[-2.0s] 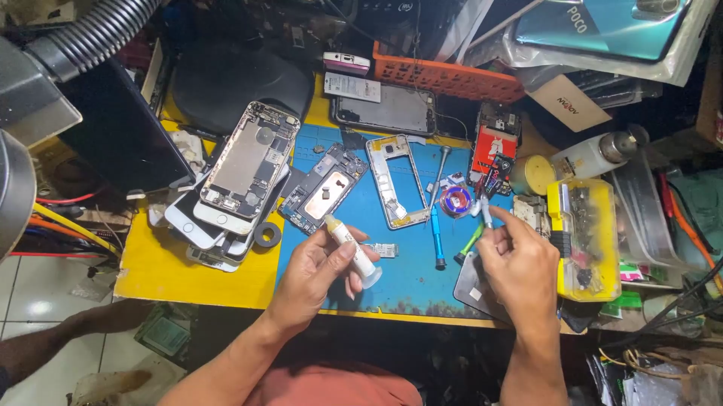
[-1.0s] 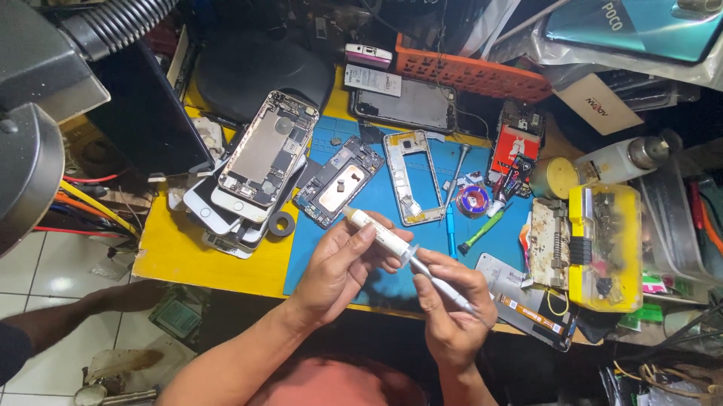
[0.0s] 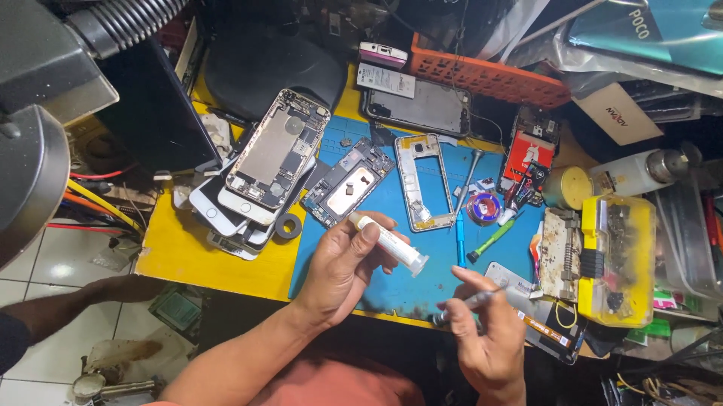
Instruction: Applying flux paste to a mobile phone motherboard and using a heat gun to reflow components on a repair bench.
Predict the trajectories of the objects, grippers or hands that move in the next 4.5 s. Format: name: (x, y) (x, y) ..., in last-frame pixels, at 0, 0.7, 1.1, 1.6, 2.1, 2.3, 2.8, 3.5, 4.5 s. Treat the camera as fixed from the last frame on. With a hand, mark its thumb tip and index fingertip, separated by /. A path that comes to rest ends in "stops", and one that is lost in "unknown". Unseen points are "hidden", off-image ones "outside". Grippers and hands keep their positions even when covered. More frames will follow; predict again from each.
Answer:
white flux paste syringe: (392, 244) (403, 254) (438, 290) (435, 291) (433, 289) stops
silver precision screwdriver: (470, 304) (457, 309) (484, 337) (474, 340) (476, 337) (476, 336) (480, 337) stops
left hand: (375, 228)/(390, 225) (393, 241)/(408, 239) (430, 277)/(448, 281) (441, 288)/(455, 294) (441, 287)/(456, 290) (442, 287)/(456, 292) (443, 286)/(458, 291) (436, 277)/(456, 283) (441, 283)/(458, 290)
right hand: (454, 302)/(456, 271) (446, 307)/(448, 281) (468, 321)/(475, 317) (465, 324)/(464, 302) (464, 316)/(465, 303) (466, 315)/(465, 303) (467, 313)/(466, 299) (472, 321)/(477, 299) (473, 316)/(470, 300)

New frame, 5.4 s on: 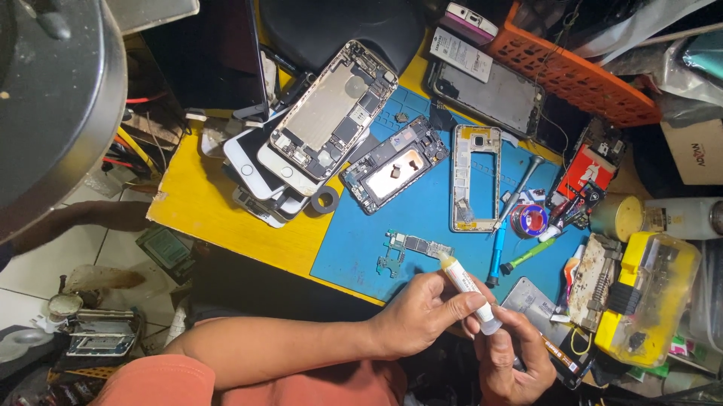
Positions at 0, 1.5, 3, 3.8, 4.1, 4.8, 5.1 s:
white flux paste syringe: (469, 292) (477, 294) (474, 294) (475, 281) (473, 272) (479, 278) (494, 278)
silver precision screwdriver: (507, 352) (516, 349) (508, 348) (514, 339) (513, 326) (542, 335) (565, 323)
left hand: (482, 296)/(493, 302) (488, 298)/(499, 300) (486, 304)/(497, 303) (485, 289)/(493, 279) (483, 279)/(493, 273) (484, 282)/(498, 285) (419, 301)/(425, 247)
right hand: (499, 331)/(499, 312) (505, 330)/(516, 328) (501, 327)/(516, 332) (481, 331)/(520, 307) (509, 316)/(512, 305) (496, 305)/(598, 321) (515, 294)/(607, 303)

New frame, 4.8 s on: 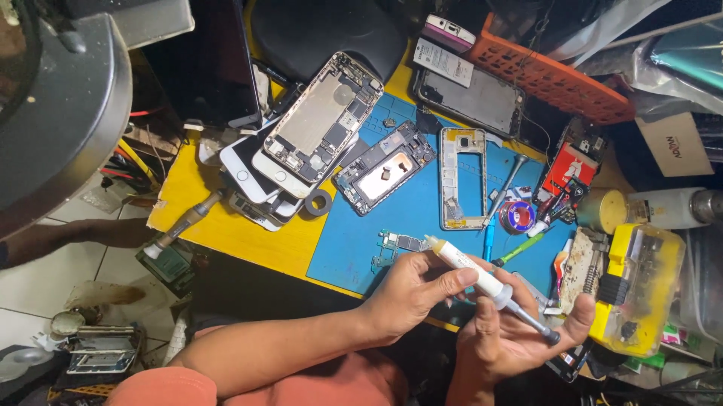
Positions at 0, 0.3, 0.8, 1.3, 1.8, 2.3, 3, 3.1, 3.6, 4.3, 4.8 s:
white flux paste syringe: (469, 270) (483, 269) (454, 259) (444, 257) (448, 258) (435, 254) (427, 249) (423, 248) (455, 255) (456, 284) (460, 292)
silver precision screwdriver: (531, 321) (551, 308) (522, 293) (508, 290) (518, 289) (492, 275) (486, 263) (480, 261) (529, 283) (515, 323) (519, 335)
left hand: (472, 272)/(487, 274) (411, 293)/(415, 240) (391, 280)/(407, 224) (389, 277)/(405, 223) (390, 278)/(402, 223) (389, 279)/(402, 224) (389, 279)/(401, 222) (388, 278)/(400, 222) (396, 283)/(396, 219) (459, 284)/(474, 280) (464, 292)/(477, 289)
right hand: (486, 296)/(583, 305) (503, 283)/(589, 287) (470, 278)/(555, 268) (457, 275)/(533, 261) (465, 275)/(541, 260) (446, 265)/(499, 237) (439, 261)/(489, 226) (432, 260)/(480, 222) (468, 267)/(544, 254) (531, 327)/(515, 315) (530, 336)/(511, 325)

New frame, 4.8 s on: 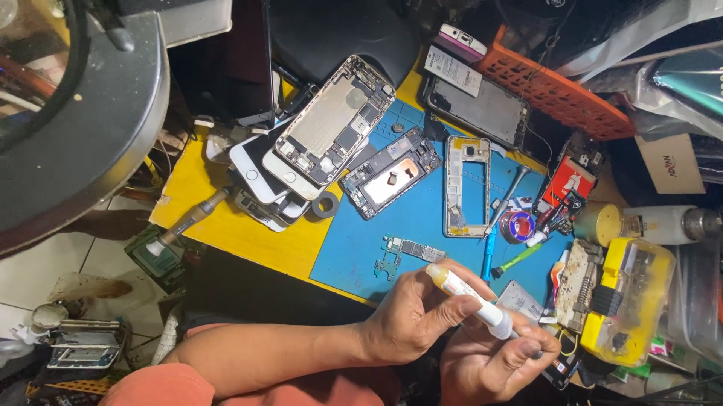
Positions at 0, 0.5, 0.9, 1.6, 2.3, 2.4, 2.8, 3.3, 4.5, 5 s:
white flux paste syringe: (470, 300) (468, 302) (472, 292) (449, 257) (437, 255) (437, 255) (436, 258) (529, 271) (556, 266) (554, 269)
silver precision screwdriver: (523, 343) (520, 347) (532, 339) (522, 276) (499, 267) (496, 269) (495, 276) (601, 317) (557, 310) (551, 318)
left hand: (476, 300)/(486, 297) (473, 305)/(486, 301) (475, 294)/(490, 285) (397, 293)/(405, 230) (393, 287)/(403, 228) (392, 285)/(403, 227) (391, 286)/(401, 227) (401, 290)/(407, 233) (399, 291)/(417, 240) (395, 287)/(413, 239)
right hand: (535, 345)/(515, 332) (530, 347)/(517, 340) (524, 346)/(533, 329) (472, 275)/(529, 273) (452, 269)/(502, 263) (446, 271)/(497, 265) (443, 271)/(493, 267) (561, 300)/(609, 304) (532, 284)/(565, 280) outside

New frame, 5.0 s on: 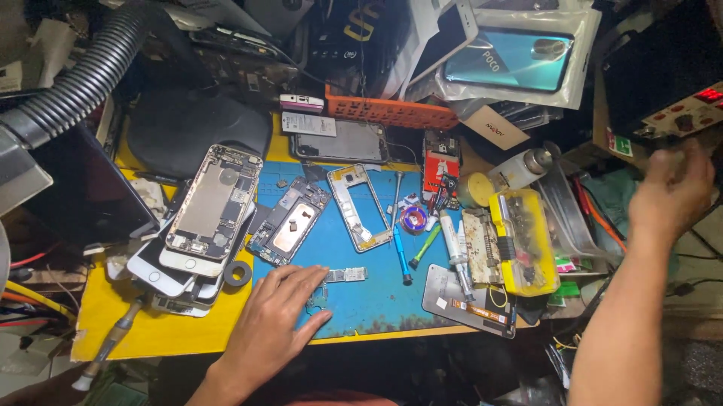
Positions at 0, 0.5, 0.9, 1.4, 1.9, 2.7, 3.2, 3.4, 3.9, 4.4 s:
black hot air gun: hidden (720, 166) (720, 168) (721, 172) outside stops
right hand: (666, 155)/(691, 139) (643, 146)/(662, 136) (660, 141)/(680, 138) outside outside/(718, 141) (658, 150)/(669, 127) (653, 150)/(669, 127) (651, 150)/(673, 124) (649, 150)/(666, 134) (650, 151)/(664, 133)

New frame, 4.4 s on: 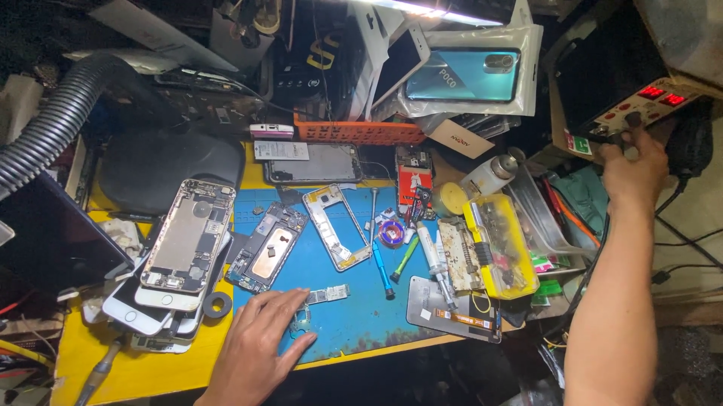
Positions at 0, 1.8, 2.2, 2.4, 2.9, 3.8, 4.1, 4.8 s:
black hot air gun: (690, 144) hidden hidden hidden (355, 319) (343, 291) (356, 278) (361, 271)
left hand: (317, 340)/(308, 289) (315, 331)/(308, 283) (310, 332)/(307, 282) (307, 330)/(306, 282) (316, 334)/(297, 280) stops

